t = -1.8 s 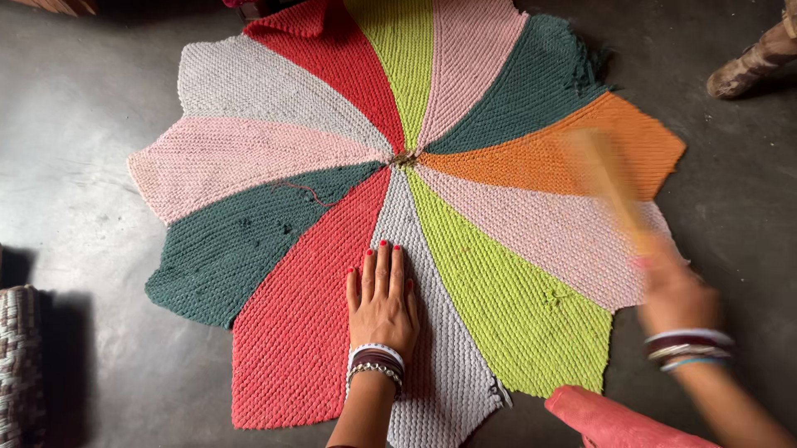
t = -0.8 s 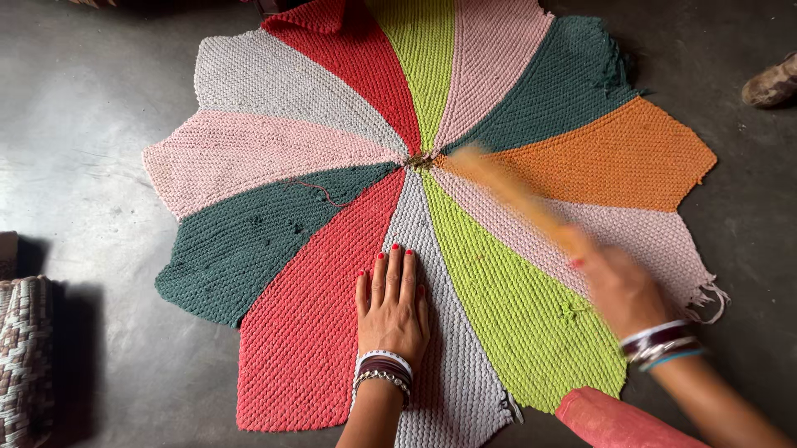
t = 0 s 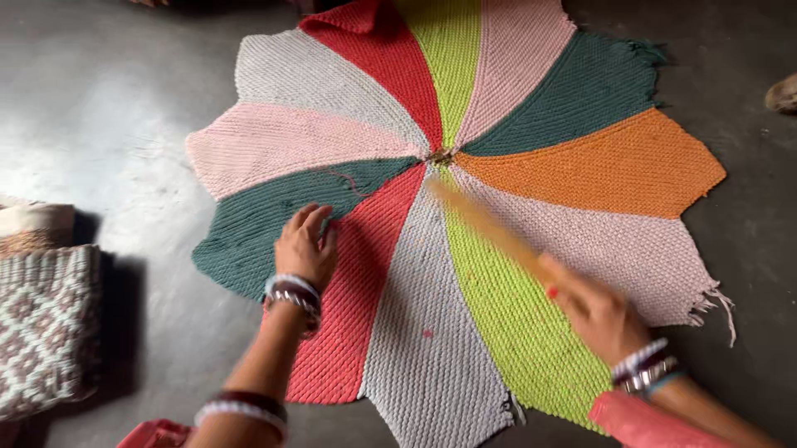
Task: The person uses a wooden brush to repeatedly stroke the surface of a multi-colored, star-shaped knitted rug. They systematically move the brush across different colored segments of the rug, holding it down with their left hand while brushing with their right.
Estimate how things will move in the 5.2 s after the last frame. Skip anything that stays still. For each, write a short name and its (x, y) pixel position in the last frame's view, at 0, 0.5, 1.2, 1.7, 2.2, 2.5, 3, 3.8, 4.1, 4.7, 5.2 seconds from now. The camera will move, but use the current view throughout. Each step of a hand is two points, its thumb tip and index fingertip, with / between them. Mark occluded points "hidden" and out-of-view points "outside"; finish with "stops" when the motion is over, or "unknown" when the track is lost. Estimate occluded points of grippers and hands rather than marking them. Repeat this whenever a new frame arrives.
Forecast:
long wooden brush: (529, 259) (496, 283) (552, 227) (565, 227) (480, 208) (381, 362) (383, 354) (305, 133) (317, 171) (241, 209) (285, 226)
multi-colored star-shaped knitted rug: (440, 157) (441, 156) (435, 140) (459, 161) (464, 167) (451, 170) (451, 167) (444, 166) (465, 165) (459, 167) (447, 160)
left hand: (335, 227)/(329, 208) (330, 244)/(329, 218) (341, 255)/(325, 209) (333, 251)/(326, 228) (264, 241)/(290, 223) (259, 242)/(287, 225) (264, 237)/(290, 220) (304, 146)/(300, 147) (344, 152)/(343, 158) (256, 220)/(251, 182) (287, 238)/(292, 214)
right hand: (561, 300)/(552, 267) (527, 317)/(512, 291) (578, 262)/(574, 223) (587, 272)/(591, 235) (479, 298)/(464, 263) (435, 307)/(423, 274) (419, 372)/(401, 342) (463, 267)/(440, 228) (462, 165)/(455, 131) (455, 183)/(468, 150) (415, 184)/(414, 152)

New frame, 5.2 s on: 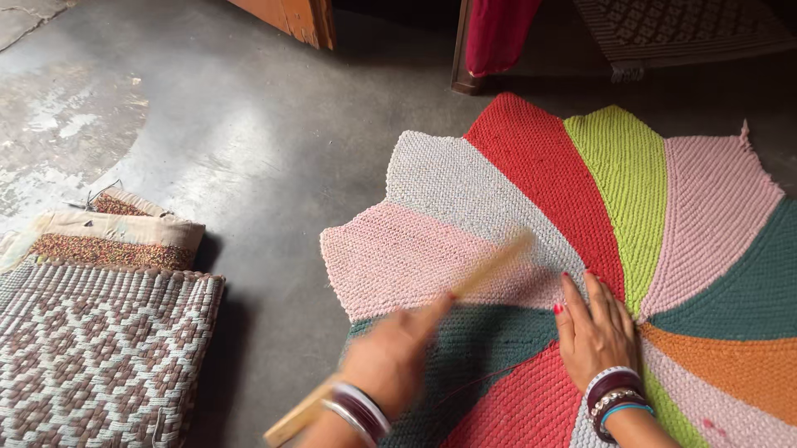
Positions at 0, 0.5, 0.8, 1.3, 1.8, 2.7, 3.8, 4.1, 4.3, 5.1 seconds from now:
long wooden brush: (413, 326) (368, 330) (304, 299) (321, 286) (397, 292) (443, 317) (464, 283) (343, 244) (492, 280) (364, 277)
multi-colored star-shaped knitted rug: (633, 319) (624, 318) (625, 317) (626, 319) (628, 316) (640, 343) (640, 343) (635, 336) (633, 341) (621, 314)
left hand: (413, 340)/(423, 314) (366, 353)/(387, 300) (316, 305)/(334, 261) (325, 295)/(344, 243) (400, 310)/(415, 258) (435, 345)/(469, 300) (457, 299)/(497, 259) (343, 253)/(357, 203) (496, 289)/(525, 256) (361, 299)/(386, 249)
right hand: (560, 312)/(566, 274) (560, 313)/(562, 274) (563, 311)/(565, 273) (562, 310)/(565, 273) (563, 309)/(564, 273) (570, 326)/(583, 286) (574, 321)/(581, 281) (571, 318)/(578, 279) (572, 318)/(579, 280) (559, 292)/(567, 252)

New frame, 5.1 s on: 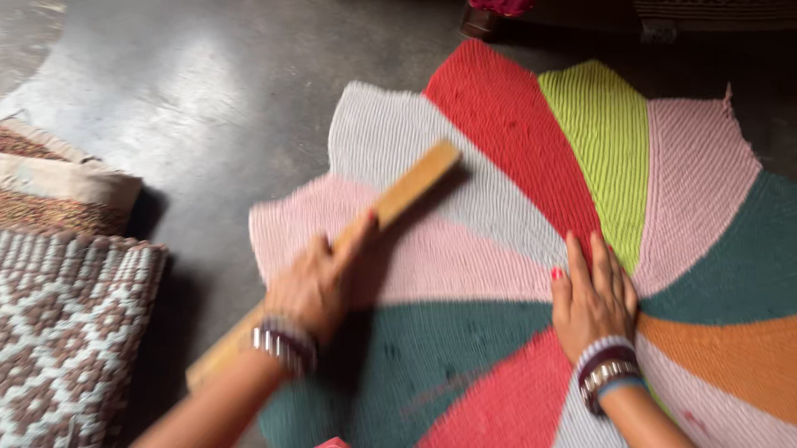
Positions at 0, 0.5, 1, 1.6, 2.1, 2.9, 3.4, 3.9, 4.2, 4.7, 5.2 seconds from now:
long wooden brush: (339, 249) (350, 186) (279, 342) (202, 410) (257, 426) (681, 366) outside outside (666, 388) (669, 420) outside
multi-colored star-shaped knitted rug: (626, 309) (589, 294) (598, 305) (597, 303) (594, 304) (608, 319) (567, 255) (557, 260) (561, 250) (564, 269) (559, 261)
left hand: (334, 274)/(368, 218) (361, 195)/(387, 150) (285, 341)/(310, 288) (209, 426)/(228, 365) outside/(275, 400) outside/(569, 433) (310, 324)/(346, 278) (302, 318)/(329, 293) (286, 327)/(302, 315) (347, 357)/(345, 289) (355, 336)/(357, 290)
right hand: (559, 279)/(574, 234) (533, 361)/(553, 315) (539, 370)/(560, 324) (539, 369)/(560, 323) (534, 365)/(555, 323) (658, 368)/(642, 319) outside outside (638, 414)/(633, 389) outside/(648, 415) outside/(645, 427)

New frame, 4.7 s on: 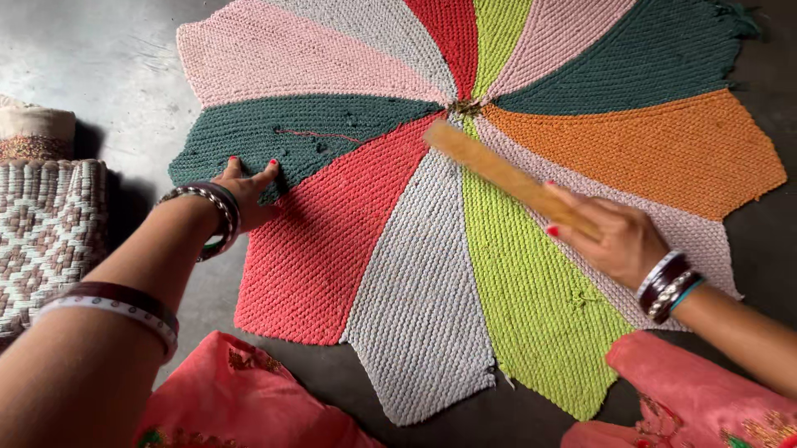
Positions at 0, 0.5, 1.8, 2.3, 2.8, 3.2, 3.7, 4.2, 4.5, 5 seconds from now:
long wooden brush: (563, 214) (522, 237) (566, 274) (584, 295) (768, 301) (700, 232) (661, 213) (689, 215) (579, 185) (588, 158)
multi-colored star-shaped knitted rug: (464, 108) (464, 106) (472, 102) (468, 94) (473, 98) (474, 99) (470, 106) (479, 106) (483, 104) (480, 99)
left hand: (282, 217)/(276, 166) (293, 205)/(288, 167) (421, 217)/(413, 173) (419, 214)/(409, 169) (422, 217)/(413, 172) (420, 221)/(411, 175) (424, 221)/(410, 178) (407, 226)/(396, 202) (446, 110)/(428, 72) (443, 108)/(423, 73)
right hand: (558, 243)/(547, 216) (532, 257)/(525, 211) (620, 303)/(626, 286) (607, 345)/(611, 316) (704, 309)/(709, 278) (718, 271)/(710, 270) (654, 250)/(677, 200) (667, 246)/(684, 198) (607, 200)/(602, 159) (618, 179)/(609, 149)

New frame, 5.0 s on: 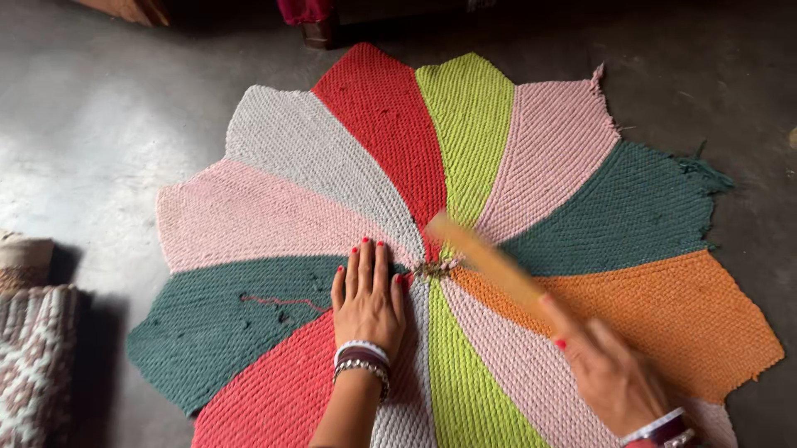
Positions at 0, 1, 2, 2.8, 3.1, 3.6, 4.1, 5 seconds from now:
long wooden brush: (548, 311) (583, 198) hidden (465, 206) (525, 144) (502, 143) (474, 164) (499, 217)
left hand: (396, 277)/(376, 241) (367, 233)/(338, 203) (361, 236)/(338, 205) stops
right hand: (579, 336)/(567, 305) (590, 222)/(589, 189) unknown

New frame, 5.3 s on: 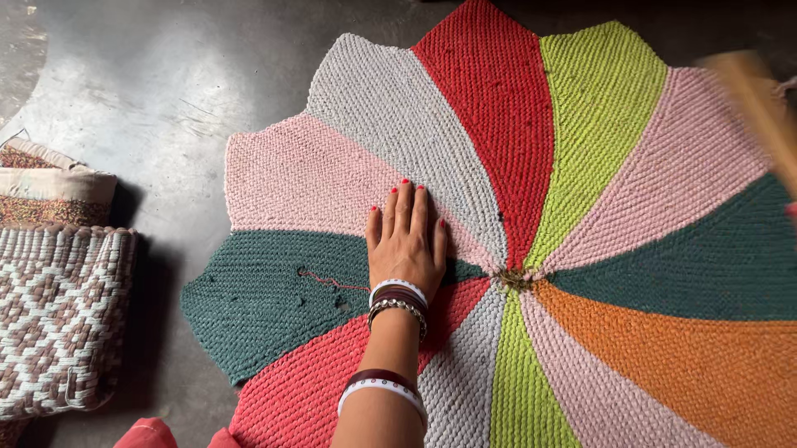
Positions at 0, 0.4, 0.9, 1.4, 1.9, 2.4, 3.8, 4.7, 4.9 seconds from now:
long wooden brush: (778, 143) (653, 268) (615, 273) (657, 272) (714, 292) outside outside (686, 385) outside
multi-colored star-shaped knitted rug: (516, 280) (514, 276) (510, 268) (512, 261) (504, 257) (498, 258) (538, 234) (551, 241) (547, 240)
left hand: (441, 224)/(417, 186) (441, 221)/(417, 183) (439, 216)/(416, 179) (442, 211)/(420, 174) (438, 208)/(417, 174) (437, 207)/(416, 171) (442, 219)/(420, 179) (441, 319)/(433, 268) (439, 317)/(430, 267)
right hand: (752, 216)/(761, 197) (694, 277)/(697, 264) (675, 302)/(667, 276) (689, 315)/(673, 277) (735, 341)/(723, 310) (796, 332)/outside outside (725, 446)/(723, 413) outside

